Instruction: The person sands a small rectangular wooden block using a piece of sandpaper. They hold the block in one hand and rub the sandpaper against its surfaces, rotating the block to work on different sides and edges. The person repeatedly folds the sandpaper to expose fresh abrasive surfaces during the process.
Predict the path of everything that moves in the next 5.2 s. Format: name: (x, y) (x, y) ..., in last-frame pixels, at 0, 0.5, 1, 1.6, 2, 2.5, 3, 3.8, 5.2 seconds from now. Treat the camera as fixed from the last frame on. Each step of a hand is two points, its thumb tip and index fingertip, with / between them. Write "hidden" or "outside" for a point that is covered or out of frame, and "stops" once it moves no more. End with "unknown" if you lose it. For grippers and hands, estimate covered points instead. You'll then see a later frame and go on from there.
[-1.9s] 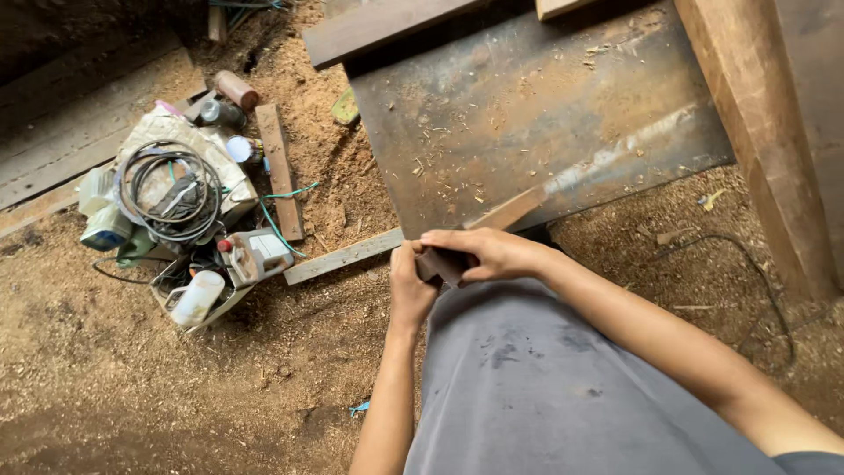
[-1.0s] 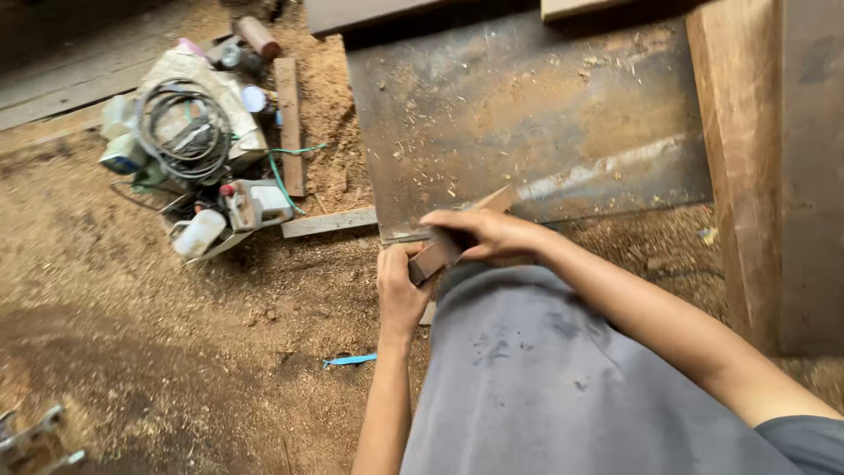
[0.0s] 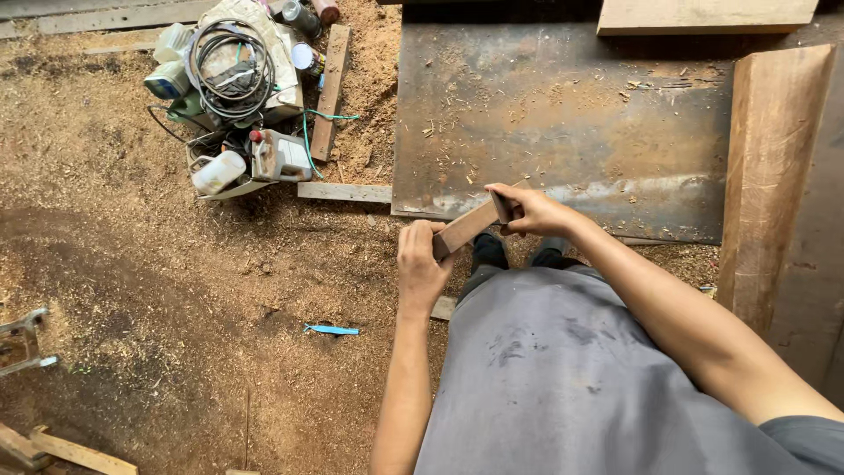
rectangular wooden block: (475, 222) (469, 218) (467, 217) (468, 218) (473, 214) (471, 216) (472, 218) (474, 218) (511, 201)
folded dark sandpaper: (501, 207) (457, 222) (446, 238) (462, 218) (456, 220) (442, 236) (482, 210) (492, 200) (517, 194)
left hand: (456, 251)/(439, 230) (449, 248)/(425, 228) (444, 249)/(421, 234) (454, 246)/(429, 227) (456, 242)/(429, 226) (453, 248)/(426, 231) (456, 249)/(431, 234) (462, 248)/(441, 227) (534, 203)/(526, 174)
right hand: (500, 234)/(477, 188) (469, 244)/(436, 202) (468, 257)/(426, 214) (473, 242)/(439, 197) (474, 240)/(438, 196) (463, 253)/(426, 212) (484, 236)/(453, 196) (495, 224)/(463, 184) (525, 228)/(496, 159)

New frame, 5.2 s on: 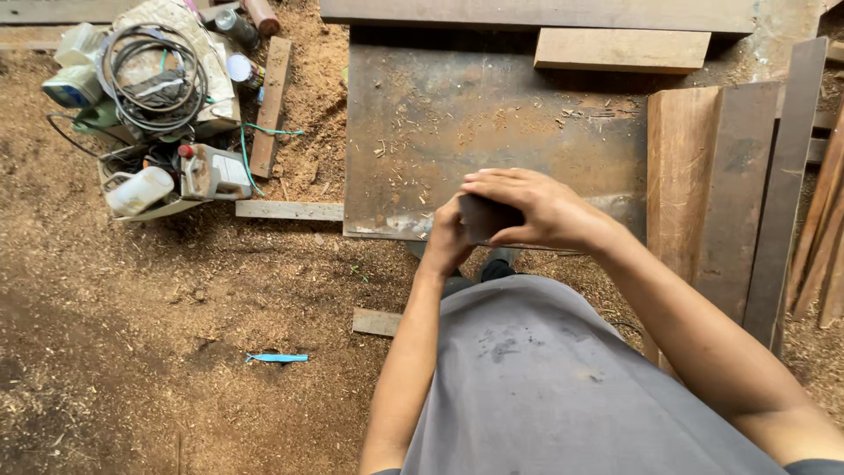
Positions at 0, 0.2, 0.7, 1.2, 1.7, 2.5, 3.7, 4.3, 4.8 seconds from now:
rectangular wooden block: (475, 222) (469, 220) (494, 211) (501, 203) (500, 195) (471, 218) (457, 224) (445, 232) (444, 228)
folded dark sandpaper: (487, 216) (479, 215) (506, 209) (535, 191) (503, 156) (509, 240) (473, 229) (464, 227) (459, 224)
left hand: (496, 223)/(489, 196) (496, 222)/(488, 197) (502, 228)/(502, 195) (502, 219)/(492, 185) (530, 223)/(481, 154) (504, 249)/(468, 180) (444, 202)/(447, 211) (410, 233)/(419, 237) (403, 234)/(413, 236)
right hand: (493, 248)/(467, 183) (489, 247)/(466, 181) (508, 243)/(487, 174) (530, 224)/(518, 165) (501, 171)/(505, 120) (514, 236)/(511, 188) (467, 256)/(462, 195) (457, 250)/(437, 200) (452, 247)/(433, 201)

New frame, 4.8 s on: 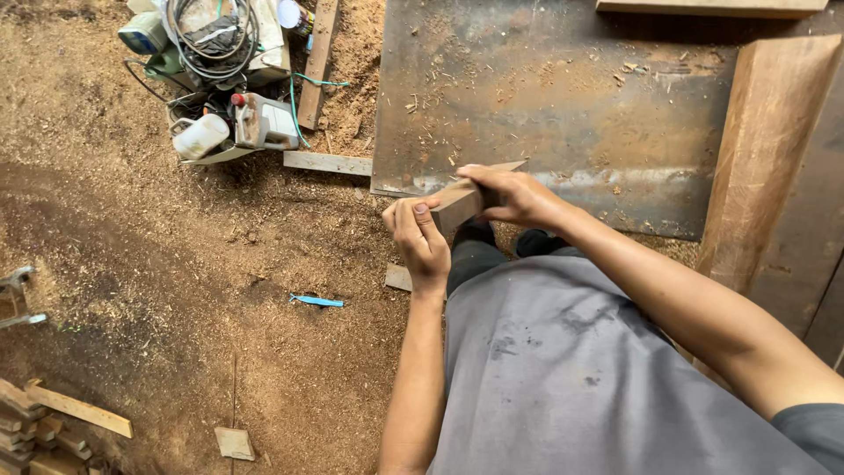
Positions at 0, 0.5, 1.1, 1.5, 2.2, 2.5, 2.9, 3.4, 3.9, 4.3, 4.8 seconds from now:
rectangular wooden block: (464, 199) (486, 201) (409, 193) (456, 180) (462, 185) (467, 185) (466, 183) (459, 178) (463, 169) (448, 172) (469, 183)
folded dark sandpaper: (487, 195) (518, 192) (457, 182) (434, 183) (451, 166) (451, 168) (442, 172) (448, 170) (420, 183) (446, 162) (439, 184)
left hand: (419, 204)/(432, 206) (453, 205)/(464, 209) (388, 206)/(366, 191) (409, 204)/(403, 173) (454, 201)/(443, 175) (443, 211)/(441, 182) (446, 207)/(438, 182) (442, 203)/(433, 178) (442, 200)/(430, 174) (439, 190)/(425, 171) (447, 212)/(438, 189)
right hand: (478, 219)/(459, 169) (502, 212)/(497, 166) (459, 198)/(439, 157) (437, 205)/(426, 150) (441, 180)/(448, 137) (441, 182)/(450, 142) (442, 189)/(439, 148) (451, 181)/(448, 149) (421, 204)/(426, 156) (435, 178)/(440, 139) (444, 203)/(443, 166)

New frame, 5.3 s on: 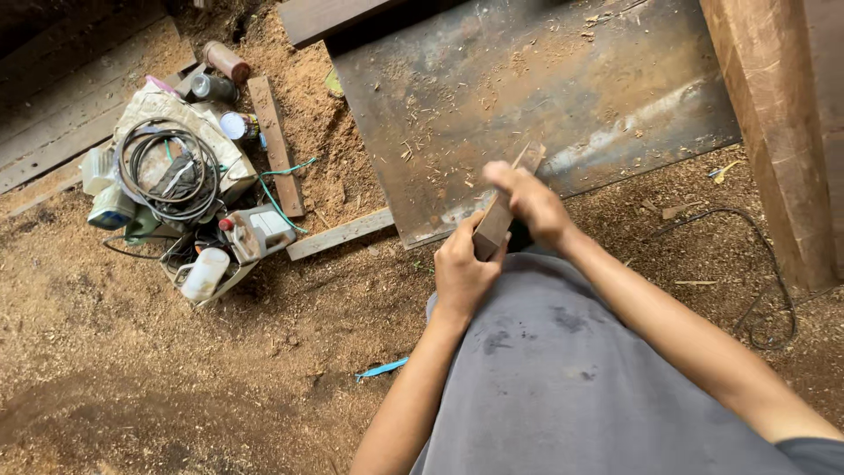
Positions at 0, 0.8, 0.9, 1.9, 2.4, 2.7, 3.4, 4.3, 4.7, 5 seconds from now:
rectangular wooden block: (506, 203) (508, 205) (509, 199) (509, 197) (502, 197) (498, 207) (458, 222) (523, 217) (498, 209) (496, 220)
folded dark sandpaper: (505, 194) (509, 183) (489, 214) (500, 198) (476, 204) (486, 213) (485, 211) (540, 207) (497, 146) (512, 223)
left hand: (505, 238)/(483, 213) (507, 235)/(485, 212) (502, 232)/(485, 211) (509, 226)/(490, 200) (493, 233)/(473, 213) (483, 244)/(470, 214) (418, 261)/(409, 221) (513, 231)/(511, 199) (517, 226)/(502, 182) (512, 225)/(501, 192)
right hand: (514, 195)/(489, 169) (509, 199)/(487, 172) (516, 233)/(482, 199) (515, 198)/(492, 173) (487, 215)/(466, 178) (485, 242)/(468, 189) (508, 214)/(483, 200) (521, 252)/(516, 174) (491, 182)/(474, 118) (505, 276)/(484, 188)

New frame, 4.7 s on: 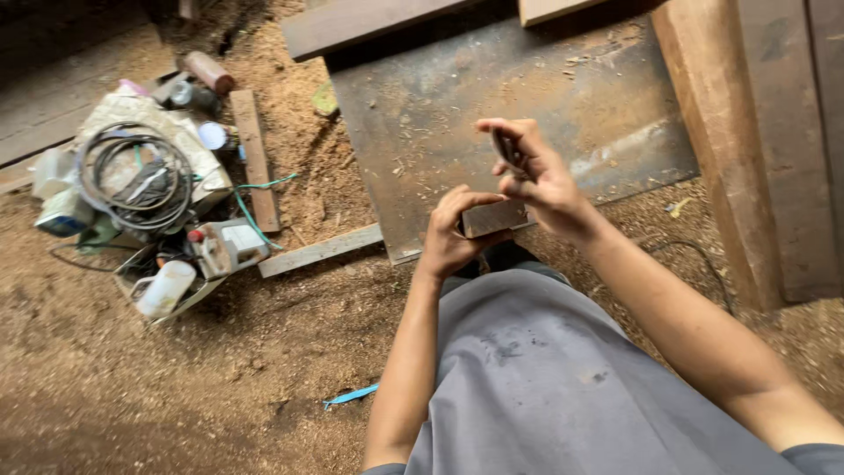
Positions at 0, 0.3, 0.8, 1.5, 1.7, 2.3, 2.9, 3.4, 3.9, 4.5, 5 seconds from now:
rectangular wooden block: (493, 218) (490, 229) (495, 218) (514, 211) (511, 213) (501, 217) (509, 223) stops
folded dark sandpaper: (508, 153) (510, 230) (511, 210) (539, 175) (519, 172) (522, 193) (525, 212) (513, 189) (499, 220) (504, 187) (493, 219)
left hand: (511, 234)/(498, 193) (505, 235)/(496, 202) (508, 224)/(501, 198) (519, 235)/(520, 168) (523, 236)/(515, 174) (530, 230)/(507, 174) (538, 239)/(510, 177) (526, 236)/(512, 185) (533, 233)/(523, 188) (526, 238)/(518, 192) (529, 230)/(515, 183)
right hand: (505, 184)/(483, 128) (502, 281)/(485, 196) (489, 241)/(494, 166) (564, 170)/(510, 156) (533, 197)/(495, 160) (489, 239)/(488, 176) (524, 246)/(515, 224) (513, 210)/(510, 200) (504, 225)/(504, 236) (518, 202)/(511, 205) (512, 226)/(506, 230)

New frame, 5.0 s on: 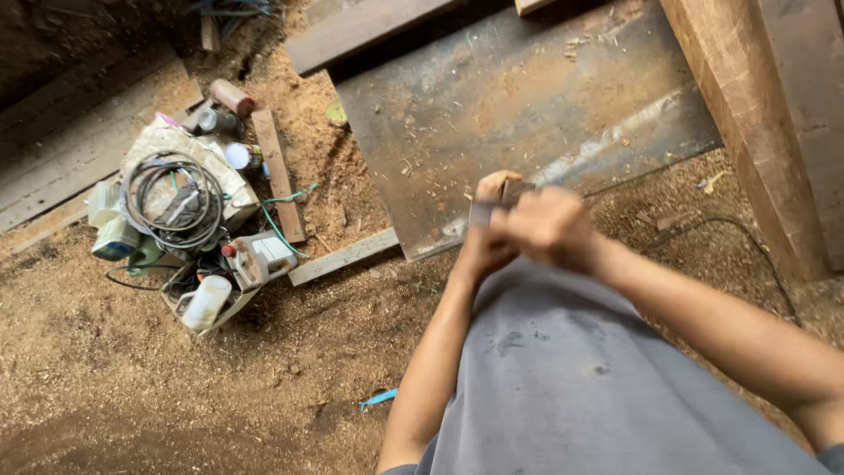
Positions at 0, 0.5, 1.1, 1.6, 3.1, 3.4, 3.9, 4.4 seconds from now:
rectangular wooden block: (509, 210) (511, 207) (508, 199) (504, 193) (513, 209) (511, 203) (512, 199) (507, 216)
folded dark sandpaper: (487, 214) (534, 153) (519, 150) (504, 208) (515, 144) (507, 150) (510, 141) (506, 169)
left hand: (533, 222)/(512, 176) (523, 227)/(512, 172) (528, 227)/(506, 166) (524, 210)/(502, 158) (526, 226)/(511, 170) (531, 215)/(513, 165) (524, 228)/(511, 173) (527, 235)/(518, 186)
right hand: (505, 219)/(502, 223) (542, 154)/(539, 151) (513, 183)/(524, 186) (503, 226)/(507, 217) (503, 170)/(501, 167) (494, 188)/(494, 185) (492, 186)/(501, 191) (501, 213)/(505, 217)

